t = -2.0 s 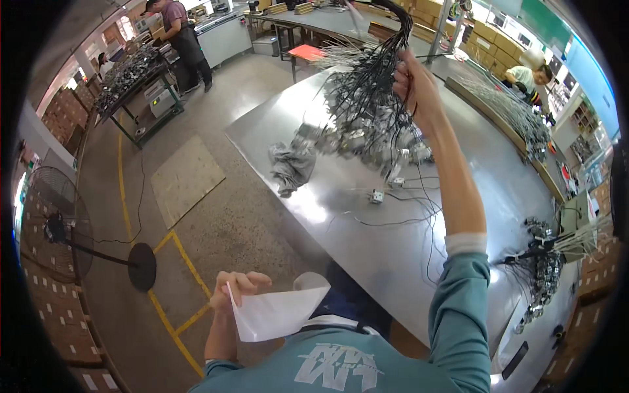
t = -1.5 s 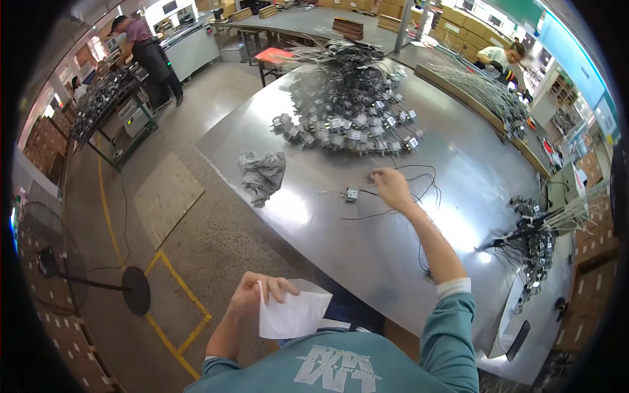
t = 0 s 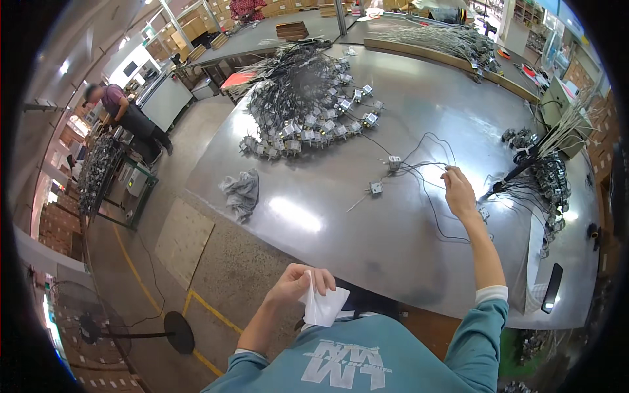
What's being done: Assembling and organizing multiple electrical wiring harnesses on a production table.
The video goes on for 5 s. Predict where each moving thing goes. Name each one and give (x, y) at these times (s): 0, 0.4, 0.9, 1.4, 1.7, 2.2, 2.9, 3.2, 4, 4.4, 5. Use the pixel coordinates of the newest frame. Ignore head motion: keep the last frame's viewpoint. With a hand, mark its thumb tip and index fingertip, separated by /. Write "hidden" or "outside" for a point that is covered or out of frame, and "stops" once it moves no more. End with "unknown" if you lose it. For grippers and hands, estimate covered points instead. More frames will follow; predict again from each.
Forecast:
white label backing sheet: (323, 305) (334, 292) (359, 253) (364, 252) (361, 256) (351, 263) (364, 263) (371, 265) (377, 269) (386, 272) (390, 283)
metal thermostat with black wire: (375, 189) (375, 189) (378, 193) (386, 195) (383, 203) (376, 211) (380, 208) stops
metal thermostat with black wire: (394, 163) (398, 178) (401, 176) (405, 204) (403, 209) (392, 216) (398, 211) (404, 215) (405, 220) (402, 217) (396, 213)
metal thermostat with black wire: hidden (486, 241) (486, 241) (486, 241) (486, 241) (486, 241) (486, 253) (485, 255) (433, 217) (429, 226) (470, 254)
left hand: (309, 276)/(316, 293) (343, 258)/(353, 267) (379, 214)/(376, 220) (382, 217)/(378, 217) (379, 224)/(377, 221) (371, 228)/(367, 223) (389, 230)/(389, 226) (396, 231)/(396, 227) (402, 235)/(404, 233) (421, 238)/(423, 226) (423, 257)/(421, 252)
right hand: (447, 179)/(447, 177) (421, 198)/(421, 199) (394, 181)/(409, 178) (412, 212)/(404, 196) (407, 220)/(401, 202) (396, 227)/(398, 208) (491, 266)/(484, 248) (492, 265)/(484, 251) (425, 218)/(436, 205) (435, 233)/(440, 214) (495, 230)/(490, 211)

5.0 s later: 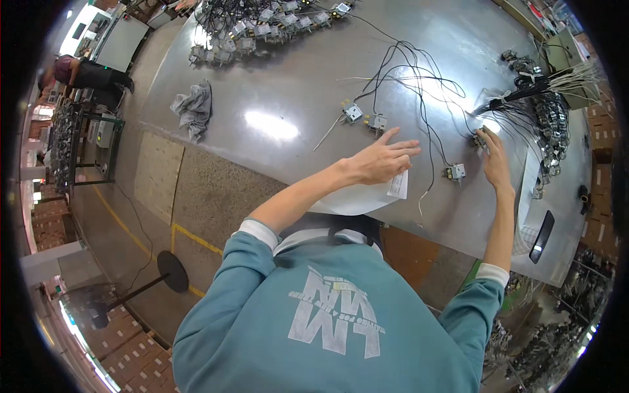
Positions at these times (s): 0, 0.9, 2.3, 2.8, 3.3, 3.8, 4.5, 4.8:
white label backing sheet: (369, 196) (340, 197) (364, 203) (364, 202) (381, 184) (365, 201) (361, 212) (360, 214)
metal thermostat with black wire: (481, 139) (415, 162) hidden hidden hidden hidden (361, 175) (361, 175)
left hand: (404, 169)/(402, 162) (344, 166)/(339, 175) (388, 167)/(387, 171) (387, 167)/(388, 171) (383, 148)/(384, 156) (370, 165)/(363, 173) (369, 179)/(349, 192) (366, 182)/(366, 177)
right hand: (485, 152)/(480, 130) (417, 179)/(426, 148) (467, 171)/(462, 162) (506, 175)/(478, 149) (387, 188)/(403, 159) (384, 196)/(399, 176) (384, 196)/(388, 193) (383, 192)/(387, 190)

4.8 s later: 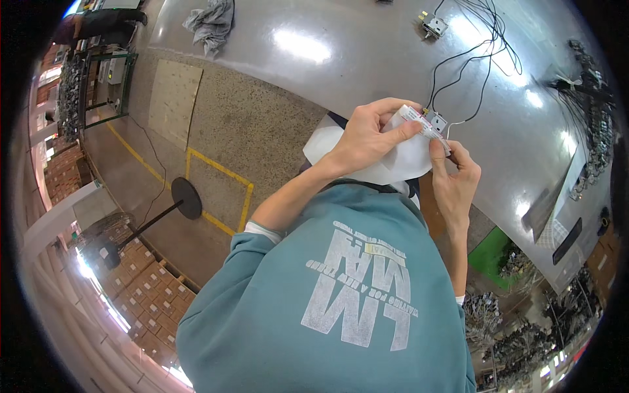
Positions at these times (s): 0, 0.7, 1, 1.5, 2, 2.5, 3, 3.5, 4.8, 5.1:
white label backing sheet: (403, 160) (403, 161) (409, 160) (409, 165) (408, 168) (357, 137) (366, 140) (368, 143) (358, 135) (356, 134)
small white printed sticker: hidden (426, 140) (454, 99) (464, 99) (468, 116) (493, 97) (496, 82) (490, 84) (466, 95) (470, 92)
left hand: (420, 126)/(417, 120) (414, 131)/(412, 125) (420, 136)/(418, 125) (424, 147)/(419, 139) (420, 152)/(415, 143) (429, 158)/(429, 152) (440, 151)/(439, 140) (445, 150)/(444, 137) (412, 157)/(412, 146) (413, 156)/(415, 143)
right hand: (434, 142)/(436, 139) (437, 146)/(438, 143) (434, 133)/(451, 108) (429, 139)/(462, 105) (434, 146)/(469, 119) (464, 127)/(492, 103) (466, 116)/(493, 88) (461, 117)/(487, 89) (439, 130)/(458, 108) (442, 129)/(465, 101)

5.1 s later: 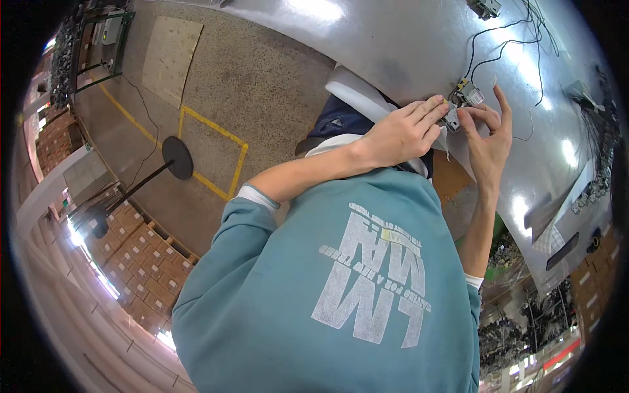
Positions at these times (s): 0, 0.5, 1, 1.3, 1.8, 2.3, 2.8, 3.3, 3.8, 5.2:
white label backing sheet: (369, 102) (370, 101) (372, 102) (371, 101) (420, 127) (422, 123) (438, 107) (448, 111) (447, 112) (401, 98)
metal thermostat with black wire: (486, 7) (486, 7) (486, 7) (486, 7) (486, 7) (475, 19) (468, 48) (470, 50) (469, 47) (480, 49)
metal thermostat with black wire: (451, 118) (452, 116) (453, 119) (459, 119) (423, 135) stops
small white printed sticker: (494, 82) (491, 83) (504, 87) (527, 77) outside outside (478, 39) (482, 54) (478, 53) (488, 54)
left hand: (426, 134)/(430, 121) (428, 134)/(433, 121) (431, 135)/(437, 122) (433, 133)/(437, 122) (422, 117)/(418, 113) (426, 109)/(424, 102) (449, 77)/(448, 64) (453, 79)/(453, 66) (456, 78)/(457, 63) (465, 74)/(466, 61)
right hand: (460, 111)/(487, 89) (459, 113)/(488, 87) (461, 114)/(493, 91) (485, 104)/(520, 81) (479, 29)/(490, 2) (467, 30)/outside (479, 45)/(483, 30) (488, 56)/(490, 55) (484, 52)/(493, 54) (504, 52)/(516, 62)

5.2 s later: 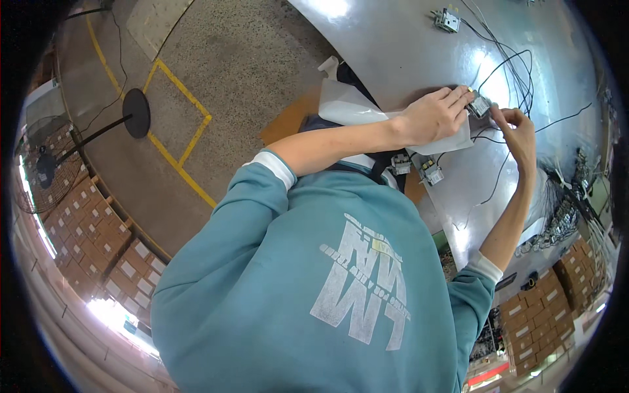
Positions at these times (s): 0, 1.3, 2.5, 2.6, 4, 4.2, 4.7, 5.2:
white label backing sheet: (383, 118) (374, 114) (382, 111) (381, 109) (319, 150) (328, 148) (348, 141) (368, 107)
metal thermostat with black wire: (448, 21) (444, 18) (447, 15) (448, 16) (482, 50) stops
metal thermostat with black wire: (479, 106) hidden hidden hidden (443, 95) (439, 83) (428, 59) (416, 36)
metal thermostat with black wire: (401, 164) (401, 164) (401, 164) (401, 164) (401, 164) (401, 164) (401, 164) (422, 157)
metal thermostat with black wire: (432, 173) (432, 173) (432, 173) (432, 173) (432, 173) (432, 173) (432, 173) (444, 157)
small white printed sticker: (480, 106) hidden hidden hidden (436, 91) (432, 79) (421, 55) hidden
left hand: (451, 117)/(457, 105) (455, 129)/(461, 118) (458, 133)/(468, 123) (460, 129)/(466, 119) (353, 152)/(346, 150) (365, 156)/(353, 154) (393, 138)/(382, 141) (417, 94)/(409, 95)
right hand: (494, 109)/(501, 119) (464, 23)/(464, 25) (467, 19)/(478, 13) (472, 23)/(481, 15) (453, 97)/(473, 108) (448, 84)/(472, 98) (422, 65)/(457, 69) (419, 30)/(460, 45)

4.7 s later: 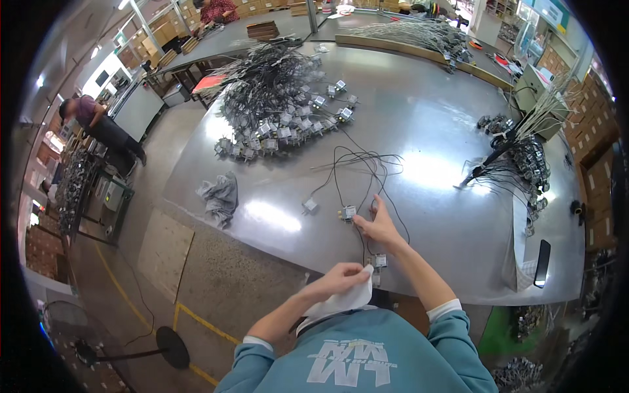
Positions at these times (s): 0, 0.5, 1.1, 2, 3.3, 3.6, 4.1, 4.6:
white label backing sheet: (344, 298) (342, 270) (315, 226) (356, 250) (349, 267) (346, 268) (347, 268) (358, 235)
metal thermostat with black wire: (311, 205) (311, 205) (322, 200) (357, 209) (267, 178) hidden hidden hidden
metal thermostat with black wire: (348, 212) (333, 205) hidden hidden (338, 185) hidden hidden hidden
metal thermostat with black wire: (375, 280) (384, 266) (392, 250) (392, 236) (319, 214) hidden hidden hidden
metal thermostat with black wire: (379, 260) (383, 250) (387, 239) (403, 230) (351, 196) hidden hidden hidden
left hand: (369, 274)/(367, 281) (361, 237)/(361, 242) (320, 193)/(317, 194) (372, 222)/(363, 225) (348, 245)/(352, 246) (346, 247)/(350, 248) (349, 244)/(351, 246) (367, 205)/(360, 209)
right hand: (354, 217)/(378, 195) (336, 198)/(367, 178) (378, 175)/(371, 179) (371, 186)/(384, 185) (349, 145)/(355, 159) (275, 75)/(283, 79) (350, 185)/(347, 179) (451, 216)/(453, 208)

